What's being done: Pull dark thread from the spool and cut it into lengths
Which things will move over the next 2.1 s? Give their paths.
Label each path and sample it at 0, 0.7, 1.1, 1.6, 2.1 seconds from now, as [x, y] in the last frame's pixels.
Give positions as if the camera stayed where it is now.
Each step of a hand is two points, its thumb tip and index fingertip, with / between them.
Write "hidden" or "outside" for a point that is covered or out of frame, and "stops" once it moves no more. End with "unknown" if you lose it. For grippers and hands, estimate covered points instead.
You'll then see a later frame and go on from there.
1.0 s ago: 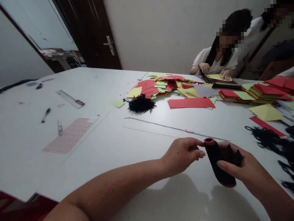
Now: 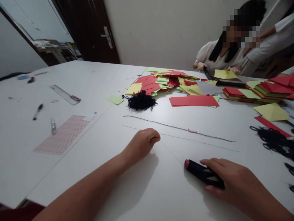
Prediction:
dark thread spool with red core: [202, 173] hidden hidden [263, 153] [263, 156]
thin dark thread length: [172, 153] [179, 139] [177, 138] [176, 137] [176, 141]
left hand: [155, 137]/[157, 143] [120, 128]/[122, 130] [122, 125]/[122, 128] stops

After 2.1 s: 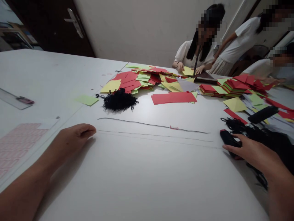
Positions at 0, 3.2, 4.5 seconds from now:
dark thread spool with red core: [230, 143] [227, 138] [241, 135]
black thread snips: hidden [229, 139] [242, 138]
thin dark thread length: [158, 141] [160, 134] hidden
left hand: [93, 132]/[92, 135] [95, 132]/[97, 129] [157, 125]/[163, 116]
right hand: [225, 142]/[231, 137] [226, 137]/[223, 136] [237, 134]/[234, 125]

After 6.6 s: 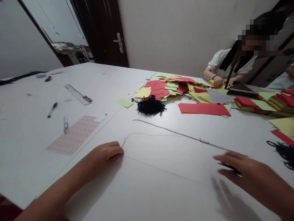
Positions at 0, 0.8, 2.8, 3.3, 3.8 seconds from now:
black thread snips: [230, 167] [181, 137] hidden hidden [261, 165]
thin dark thread length: [168, 135] [166, 137] hidden [194, 164] [187, 148]
thin dark thread length: [172, 173] [174, 172] [168, 198] stops
left hand: [119, 153]/[118, 162] [118, 154]/[118, 163] [103, 140]/[103, 134] [130, 150]/[130, 156] [132, 130]/[131, 133]
right hand: [212, 162]/[205, 158] [183, 139]/[181, 142] unknown

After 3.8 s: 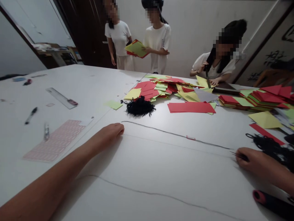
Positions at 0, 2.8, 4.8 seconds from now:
black thread snips: [240, 156] [256, 159] hidden

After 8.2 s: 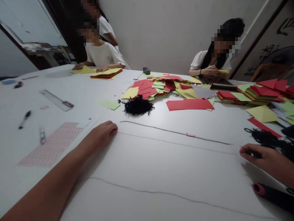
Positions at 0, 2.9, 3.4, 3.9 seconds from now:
thin dark thread length: [168, 193] [191, 149] [193, 150] [174, 147]
left hand: [114, 130]/[114, 133] [117, 138]/[118, 142] [119, 136]/[119, 142] [120, 137]/[120, 141]

